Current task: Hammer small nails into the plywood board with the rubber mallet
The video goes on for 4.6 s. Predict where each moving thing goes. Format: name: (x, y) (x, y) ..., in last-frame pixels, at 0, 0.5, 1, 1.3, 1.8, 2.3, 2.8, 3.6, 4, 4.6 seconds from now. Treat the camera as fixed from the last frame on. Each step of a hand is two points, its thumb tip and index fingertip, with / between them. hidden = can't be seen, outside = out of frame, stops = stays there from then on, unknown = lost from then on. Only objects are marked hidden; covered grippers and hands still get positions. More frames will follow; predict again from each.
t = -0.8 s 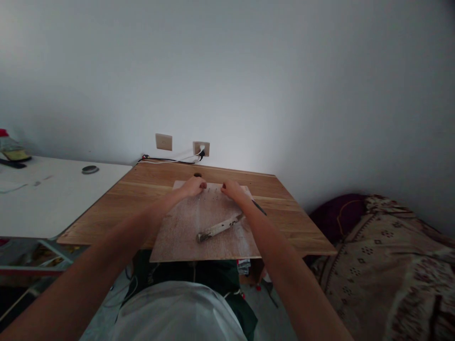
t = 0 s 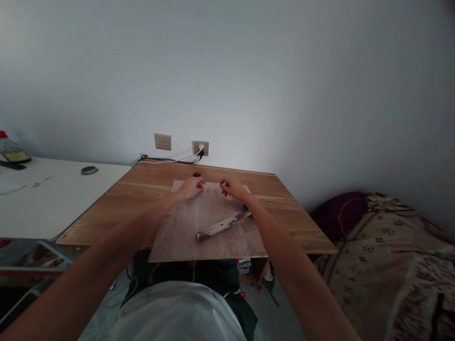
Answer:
left hand: (201, 189)/(204, 186) (202, 189)/(204, 188) (206, 183)/(204, 183) (207, 193)/(206, 195) (200, 204)/(203, 208) (205, 206)/(203, 206) (197, 184)/(198, 185) (192, 214)/(195, 214) (191, 213)/(195, 214) (179, 221)/(182, 221)
right hand: (220, 186)/(220, 188) (217, 201)/(216, 202) (215, 185)/(219, 186) (216, 191)/(215, 190) (216, 189)/(213, 187) (211, 201)/(208, 203) (207, 189)/(210, 189) (216, 182)/(211, 179) (214, 209)/(211, 212) (240, 207)/(236, 207)

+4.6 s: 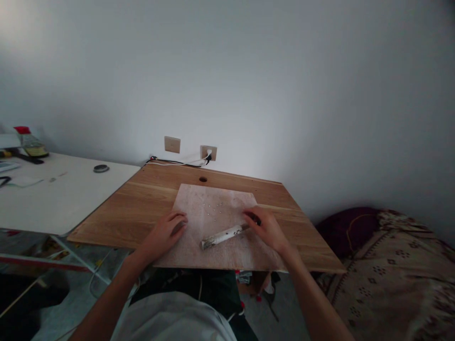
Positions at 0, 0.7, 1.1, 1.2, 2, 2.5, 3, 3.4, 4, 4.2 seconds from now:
plywood board: (215, 224) (214, 222) (199, 222) (200, 220) (175, 216) (159, 212) (148, 210) (179, 218) (203, 227) (203, 227)
rubber mallet with white handle: (237, 229) (237, 229) (237, 229) (237, 229) (237, 229) (237, 229) (237, 229) (237, 229) (237, 229) (225, 235)
left hand: (184, 226)/(187, 225) (182, 228)/(184, 218) (168, 229)/(167, 222) (167, 229)/(166, 222) (136, 216)/(137, 211) (116, 209)/(107, 205) unknown
right hand: (246, 216)/(242, 215) (270, 252)/(271, 246) (252, 252)/(255, 245) (251, 252)/(253, 246) (220, 252)/(225, 244) (193, 262)/(200, 244) (178, 263)/(187, 242) (221, 250)/(223, 247) (228, 235)/(227, 228) (226, 228)/(226, 234)

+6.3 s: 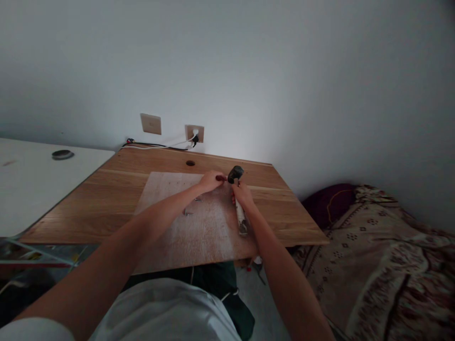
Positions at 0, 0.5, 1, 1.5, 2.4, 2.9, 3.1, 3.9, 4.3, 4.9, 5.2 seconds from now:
small nail: hidden hidden hidden hidden hidden hidden hidden hidden hidden (201, 197) (209, 184)
left hand: (220, 181)/(227, 180) (221, 183)/(227, 182) (222, 184)/(226, 183) (223, 186)/(226, 177) (222, 186)/(226, 176) (222, 185)/(225, 177) (222, 186)/(226, 177) (222, 186)/(226, 177) (223, 183)/(224, 178) (197, 198)/(198, 196) (205, 187)/(207, 188)

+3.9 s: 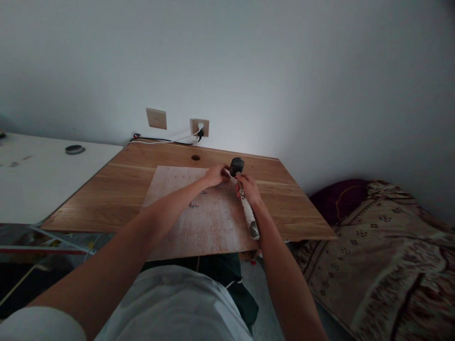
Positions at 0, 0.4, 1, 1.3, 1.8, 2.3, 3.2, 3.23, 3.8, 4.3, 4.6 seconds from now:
rubber mallet with white handle: (243, 196) (244, 196) (242, 196) (242, 195) (241, 195) (240, 194) (235, 196) stops
small nail: hidden hidden (206, 190) (214, 178) (222, 174) (223, 175) (219, 175) (219, 175) hidden hidden hidden
left hand: (227, 180)/(231, 172) (228, 178)/(229, 173) (202, 191)/(203, 190) (210, 181)/(212, 182) (216, 177)/(220, 180) (216, 177)/(222, 179) (219, 179)/(222, 171) (219, 179)/(222, 171) (212, 176)/(215, 170) (181, 189)/(183, 190) (180, 191)/(184, 185)
right hand: (235, 174)/(235, 179) (238, 174)/(238, 179) (237, 176)/(237, 181) (237, 175)/(237, 181) (236, 174)/(238, 180) (233, 173)/(234, 178) (226, 178)/(227, 181) stops

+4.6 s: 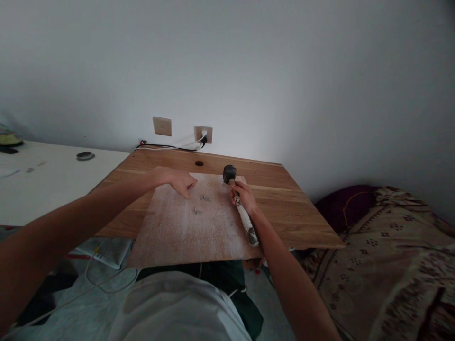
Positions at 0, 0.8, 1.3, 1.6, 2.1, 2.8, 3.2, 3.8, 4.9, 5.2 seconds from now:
rubber mallet with white handle: (238, 203) (237, 202) (238, 202) (238, 202) (233, 194) (231, 199) (231, 199) (231, 198) (229, 202) (228, 202)
small nail: (189, 197) (213, 177) (217, 179) (218, 179) (216, 178) stops
left hand: (184, 196)/(188, 190) (207, 180)/(212, 178) (213, 183)/(216, 183) (212, 184)/(218, 180) (214, 184)/(217, 177) (213, 182)/(215, 176) (210, 181)/(216, 181) (213, 183)/(217, 183) (213, 184)/(217, 174) (213, 184)/(216, 175)
right hand: (230, 185)/(231, 186) (230, 184)/(231, 187) (231, 185)/(231, 186) (231, 184)/(231, 186) (227, 175)/(226, 179) (223, 180)/(223, 184) (225, 180)/(224, 183) (225, 180)/(225, 184) (220, 183)/(222, 188) (220, 184)/(221, 188)

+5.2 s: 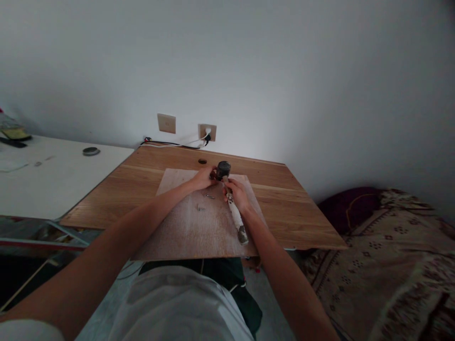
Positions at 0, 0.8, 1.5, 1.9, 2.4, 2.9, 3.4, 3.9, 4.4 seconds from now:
left hand: (216, 182)/(219, 173) (200, 197)/(207, 197) (209, 179)/(215, 177) (208, 179)/(213, 179) (210, 181)/(213, 174) (209, 181)/(213, 172) (208, 181)/(213, 171) (215, 189)/(218, 182) (214, 190)/(217, 192)
right hand: (223, 182)/(224, 186) (225, 183)/(225, 185) (225, 182)/(226, 185) (225, 182)/(226, 185) (220, 181)/(221, 184) (217, 181)/(219, 185) (218, 182)/(219, 186) (230, 178)/(228, 180) (234, 176)/(233, 180)

